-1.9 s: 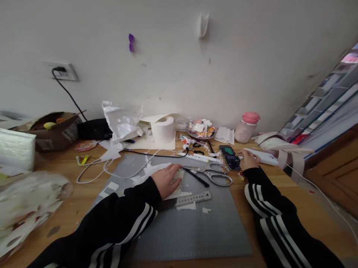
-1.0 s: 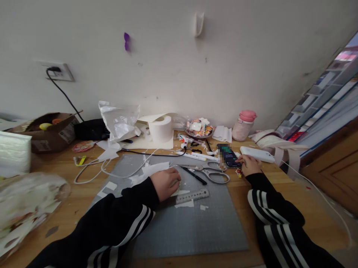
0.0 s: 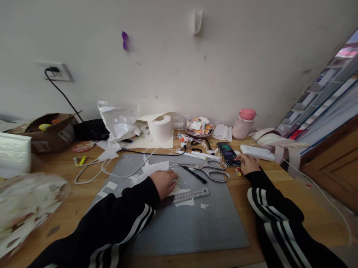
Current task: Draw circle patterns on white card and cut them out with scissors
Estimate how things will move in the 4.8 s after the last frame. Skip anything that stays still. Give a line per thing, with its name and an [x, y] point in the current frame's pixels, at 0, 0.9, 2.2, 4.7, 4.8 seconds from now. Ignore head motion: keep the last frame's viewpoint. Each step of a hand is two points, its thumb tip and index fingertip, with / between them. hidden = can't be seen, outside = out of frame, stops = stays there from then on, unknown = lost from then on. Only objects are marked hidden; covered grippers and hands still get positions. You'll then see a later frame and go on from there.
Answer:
large silver scissors: [208, 173] [204, 169] [204, 177] [204, 183] [203, 182]
white card with drawn circles: [169, 186] [150, 182] [161, 149] [172, 153] [172, 154]
metal ruler with circle holes: [189, 195] [162, 180] [165, 177] hidden hidden
right hand: [243, 162]/[235, 159] [211, 173]/[208, 165] [216, 214]/[195, 188] [209, 211]/[196, 196] [209, 211]/[196, 196]

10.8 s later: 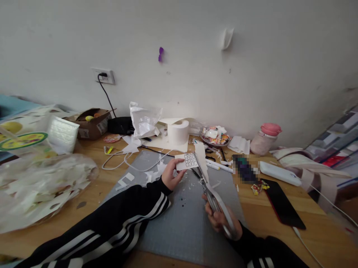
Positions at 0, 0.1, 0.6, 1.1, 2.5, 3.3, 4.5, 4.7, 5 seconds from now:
white card with drawn circles: [188, 161] [188, 162] [188, 162] [186, 161] [180, 162] stops
left hand: [184, 169]/[183, 161] [184, 170]/[184, 161] [185, 170]/[184, 161] [185, 165]/[181, 160] [179, 160]/[178, 156] [183, 165]/[179, 155] stops
right hand: [213, 215]/[203, 199] [210, 217]/[203, 199] [208, 217]/[202, 199] [209, 217]/[202, 201] [218, 204]/[206, 205] [219, 207]/[206, 200] [213, 214]/[203, 203] stops

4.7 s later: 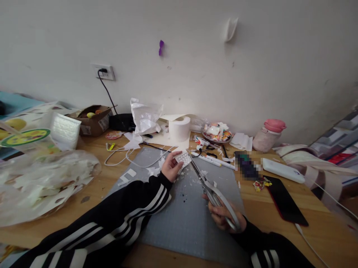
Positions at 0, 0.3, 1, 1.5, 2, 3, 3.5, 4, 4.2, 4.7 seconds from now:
left hand: [184, 161]/[182, 153] [184, 160]/[181, 153] [184, 161]/[178, 149] [184, 161]/[178, 149] [185, 161]/[181, 151] [186, 162]/[183, 153] [188, 166]/[184, 153] [188, 166]/[182, 153] [184, 159]/[181, 153] [178, 155]/[177, 152]
right hand: [214, 210]/[205, 198] [215, 211]/[206, 199] [215, 211]/[207, 200] [214, 211]/[206, 200] [218, 204]/[206, 203] [220, 203]/[206, 202] [220, 203]/[205, 201] [211, 218]/[204, 201] stops

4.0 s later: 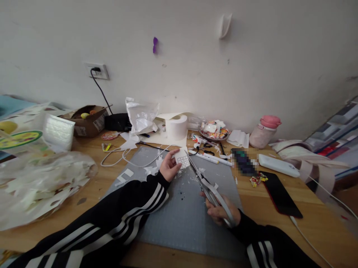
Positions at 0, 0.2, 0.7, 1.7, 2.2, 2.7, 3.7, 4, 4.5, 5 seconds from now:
left hand: [185, 164]/[179, 152] [181, 158]/[177, 151] [175, 153]/[174, 150] [170, 148]/[174, 152] [181, 158]/[183, 163] [182, 159]/[184, 164] [182, 159]/[184, 164] [182, 159]/[184, 165] [182, 159]/[184, 165] [184, 161]/[185, 168]
right hand: [208, 214]/[201, 198] [208, 213]/[201, 198] [207, 215]/[200, 199] [208, 216]/[199, 198] [216, 201]/[203, 199] [217, 200]/[203, 198] [209, 208]/[200, 199] [209, 208]/[200, 198] [209, 208]/[200, 199] [215, 202]/[201, 200]

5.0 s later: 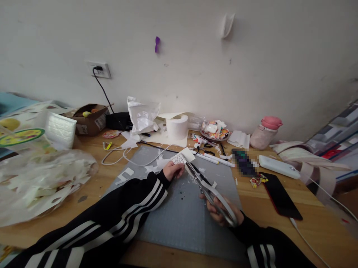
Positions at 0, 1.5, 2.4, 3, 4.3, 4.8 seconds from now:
left hand: [184, 161]/[185, 168] [186, 162]/[184, 171] [181, 157]/[183, 163] [180, 159]/[182, 163] [177, 154]/[179, 158] [178, 155]/[180, 160]
right hand: [215, 201]/[201, 200] [209, 211]/[202, 200] [209, 209]/[201, 198] [212, 207]/[202, 199] [209, 211]/[199, 199] [212, 204]/[201, 200]

